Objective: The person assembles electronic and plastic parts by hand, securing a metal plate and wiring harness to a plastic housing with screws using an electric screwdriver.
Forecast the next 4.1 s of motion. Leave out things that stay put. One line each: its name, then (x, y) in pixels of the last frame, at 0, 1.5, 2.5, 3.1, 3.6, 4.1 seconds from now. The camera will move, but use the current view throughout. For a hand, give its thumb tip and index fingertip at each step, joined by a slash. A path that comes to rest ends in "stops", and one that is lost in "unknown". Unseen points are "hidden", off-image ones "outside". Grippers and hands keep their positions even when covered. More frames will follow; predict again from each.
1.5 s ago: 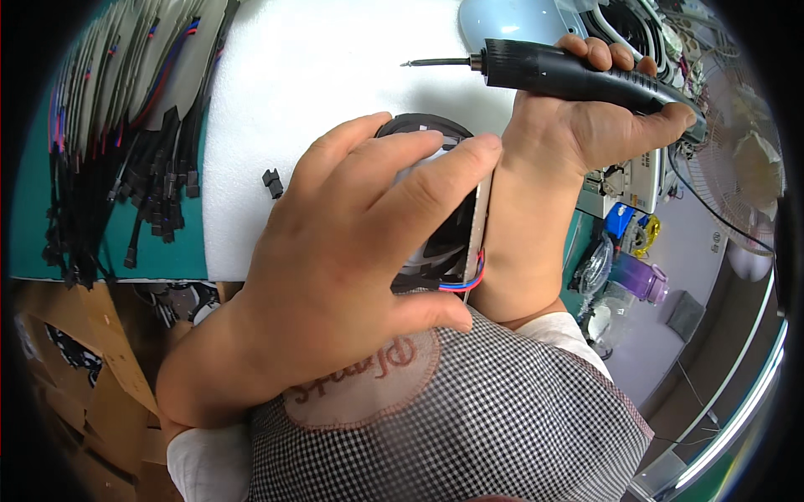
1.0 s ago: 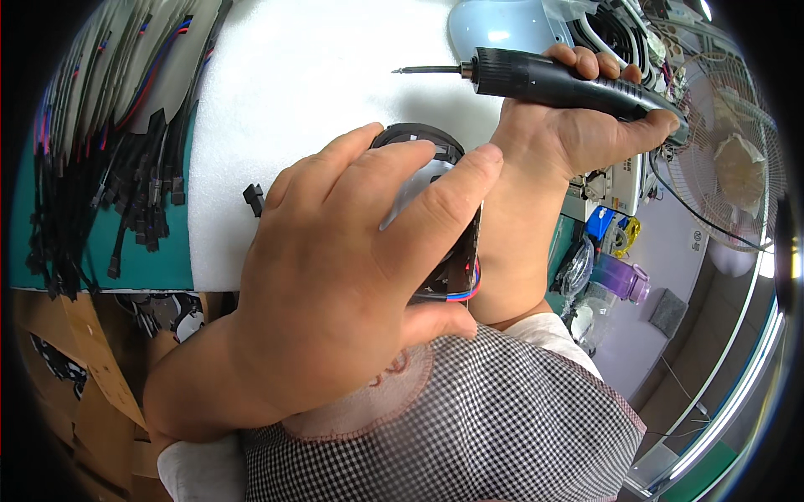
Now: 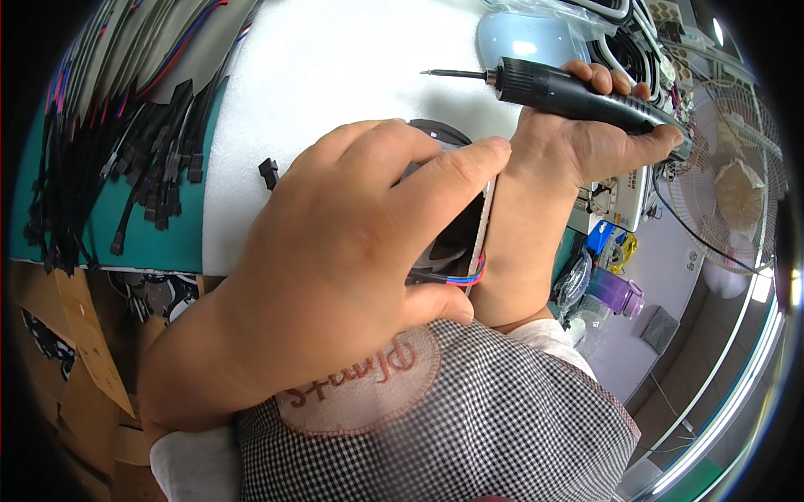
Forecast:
black electric screwdriver: (578, 97) (584, 105) (635, 227) (639, 296) (678, 392) (672, 358)
black and silver plastic housing: (446, 226) (444, 138) stops
metal plate with wiring harness: (484, 220) (421, 210) (420, 210) (408, 199) (410, 190) (403, 196)
left hand: (432, 305)/(497, 155) (397, 286)/(431, 129) (382, 274)/(414, 124) (391, 264)/(408, 123) (407, 262)/(402, 125) (410, 261)/(409, 121)
right hand: (681, 155)/(644, 92) (685, 161)/(636, 81) (686, 310)/(710, 218) (634, 389)/(719, 255) (590, 467)/(749, 319) (586, 444)/(712, 315)

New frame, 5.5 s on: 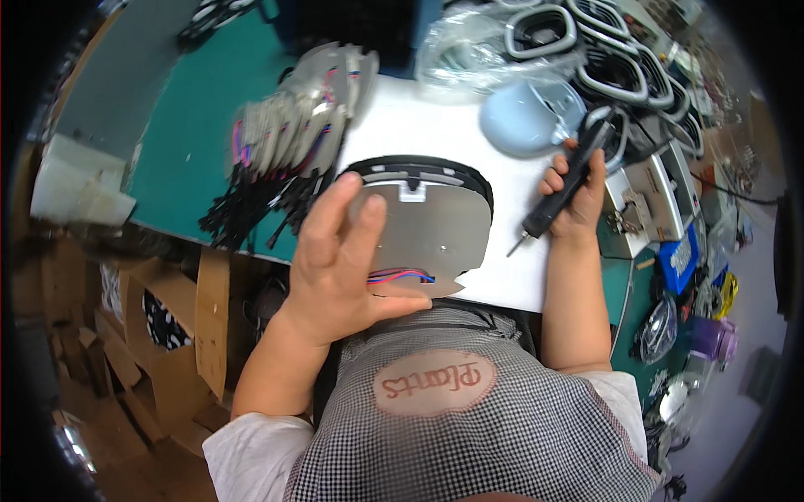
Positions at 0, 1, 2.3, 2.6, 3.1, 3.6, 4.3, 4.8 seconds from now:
black and silver plastic housing: (540, 33) (540, 33) (524, 4) (483, 103) (445, 196) (448, 199) (440, 197) (449, 196)
left hand: (418, 293)/(383, 192) (194, 274)/(177, 273) outside (423, 54)/(434, 44) (380, 207)/(381, 171) (472, 228)/(450, 196) (393, 188)/(414, 178) (403, 221)/(423, 196)
right hand: (600, 152)/(568, 142) (607, 158)/(576, 146) (555, 154)/(552, 140) (564, 154)/(560, 141) (574, 149)/(568, 137) stops

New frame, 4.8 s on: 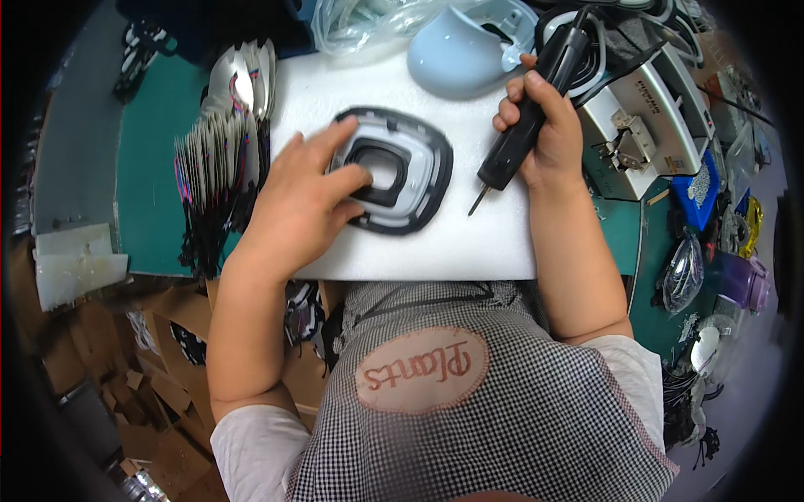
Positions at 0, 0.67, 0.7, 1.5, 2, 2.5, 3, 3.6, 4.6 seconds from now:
black electric screwdriver: (533, 110) (555, 107) (554, 107) (543, 109) (538, 113) (536, 115) (534, 116) (528, 112) (545, 121)
clear plastic lens: hidden hidden hidden (367, 23) (359, 152) (389, 179) (390, 183) (385, 182) (396, 177)
left hand: (346, 212)/(356, 180) outside outside (376, 11)/outside (353, 142)/(345, 133) (376, 166)/(369, 159) (378, 209)/(382, 169) (367, 225)/(387, 186) (208, 103)/(209, 99)
right hand: (530, 75)/(523, 61) (538, 92)/(537, 70) (535, 92)/(535, 70) (533, 87)/(531, 67) (539, 76)/(534, 62) (551, 75)/(527, 50) (537, 74)/(533, 63) (552, 79)/(531, 54) (549, 82)/(544, 68)

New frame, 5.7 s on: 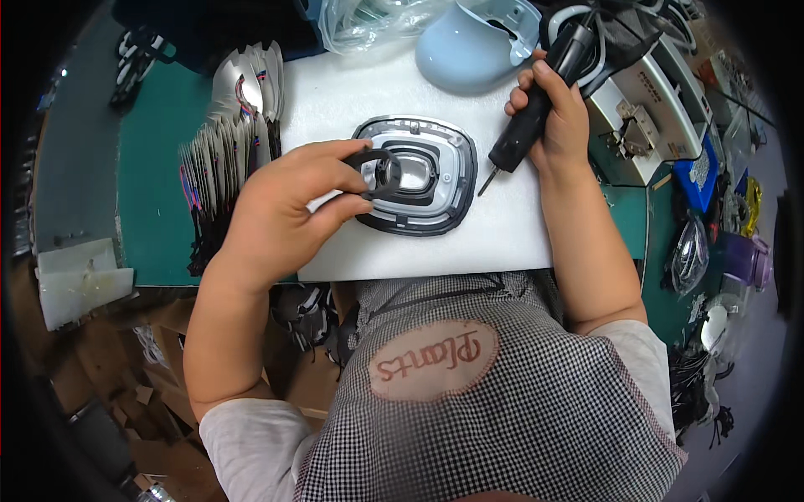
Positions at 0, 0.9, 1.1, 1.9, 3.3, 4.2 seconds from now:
black electric screwdriver: (543, 100) (532, 115) (532, 116) (538, 117) (563, 107) (738, 197)
small black plastic ring: (372, 174) (412, 172) (413, 171) (419, 171) (406, 171) (406, 171)
metal plate with wiring harness: hidden hidden hidden hidden (193, 178) (151, 155)
left hand: (358, 205)/(354, 184) (376, 194)/(389, 184) (378, 188)/(390, 182) (384, 189)/(393, 176) (193, 161)/(177, 175) (160, 229)/(140, 131)
right hand: (540, 64)/(536, 56) (541, 64)/(533, 67) (543, 62)/(536, 63) (570, 72)/(544, 55) (568, 75)/(560, 56) (757, 232)/(761, 157)

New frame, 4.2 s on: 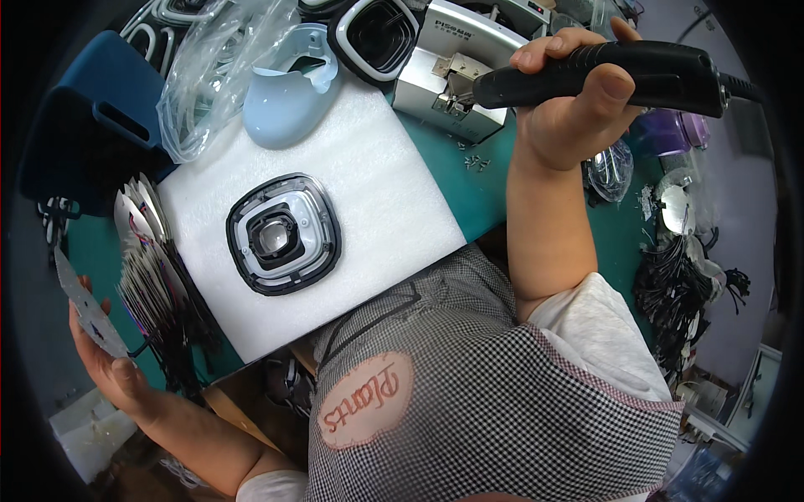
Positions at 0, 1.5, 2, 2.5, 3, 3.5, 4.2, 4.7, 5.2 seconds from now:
black electric screwdriver: (597, 75) (327, 155) (312, 142) (286, 153) (329, 109) (605, 48) (476, 69) (294, 182) (281, 189)
black and silver plastic housing: (283, 235) (287, 239) (295, 234) (295, 235) (296, 233) (323, 222) (312, 225) stops
metal plate with wiring harness: (90, 307) (281, 241) (291, 235) (290, 237) (292, 235) (323, 220) (308, 224) stops
left hand: (118, 362)/(76, 289) (288, 293)/(273, 223) (292, 290)/(278, 223) (292, 289)/(276, 223) (300, 287)/(283, 219) (330, 278)/(306, 210) (329, 288)/(272, 193) (330, 286)/(259, 194) (323, 284)/(264, 190)
right hand: (632, 95)/(613, 17) (551, 215)/(260, 28) (562, 246)/(226, 13) (456, 265)/(224, 52) (485, 128)/(292, 14) (677, 59)/outside (639, 94)/outside (551, 356)/(174, 76) (461, 329)/(205, 35)

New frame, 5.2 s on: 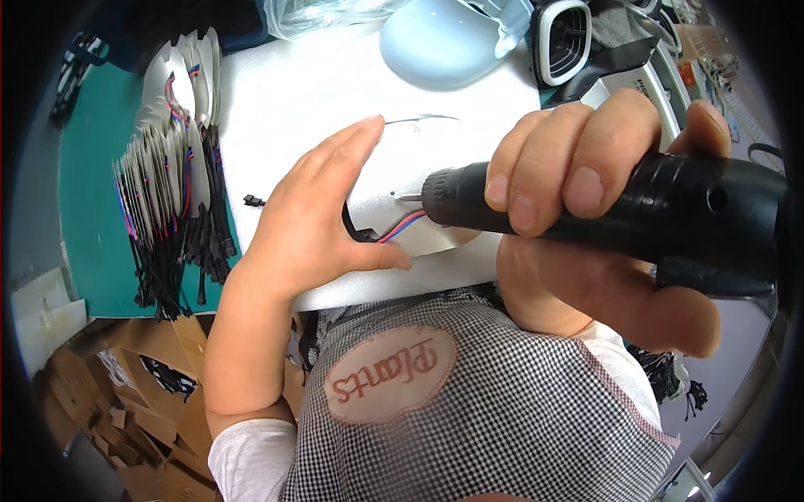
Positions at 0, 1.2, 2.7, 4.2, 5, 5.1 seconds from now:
black electric screwdriver: (603, 211) (554, 314) (556, 343) (560, 287) (572, 247) (606, 240)
black and silver plastic housing: (415, 184) (414, 182) hidden (413, 185) (400, 189) (393, 190)
metal plate with wiring harness: (410, 184) (408, 184) hidden (412, 186) (401, 191) (394, 193)
left hand: (394, 254)/(380, 122) (409, 246)/(382, 119) unknown
right hand: (691, 402)/(709, 38) (561, 461)/(737, 237) (547, 461)/(741, 312) (590, 462)/(760, 224) unknown

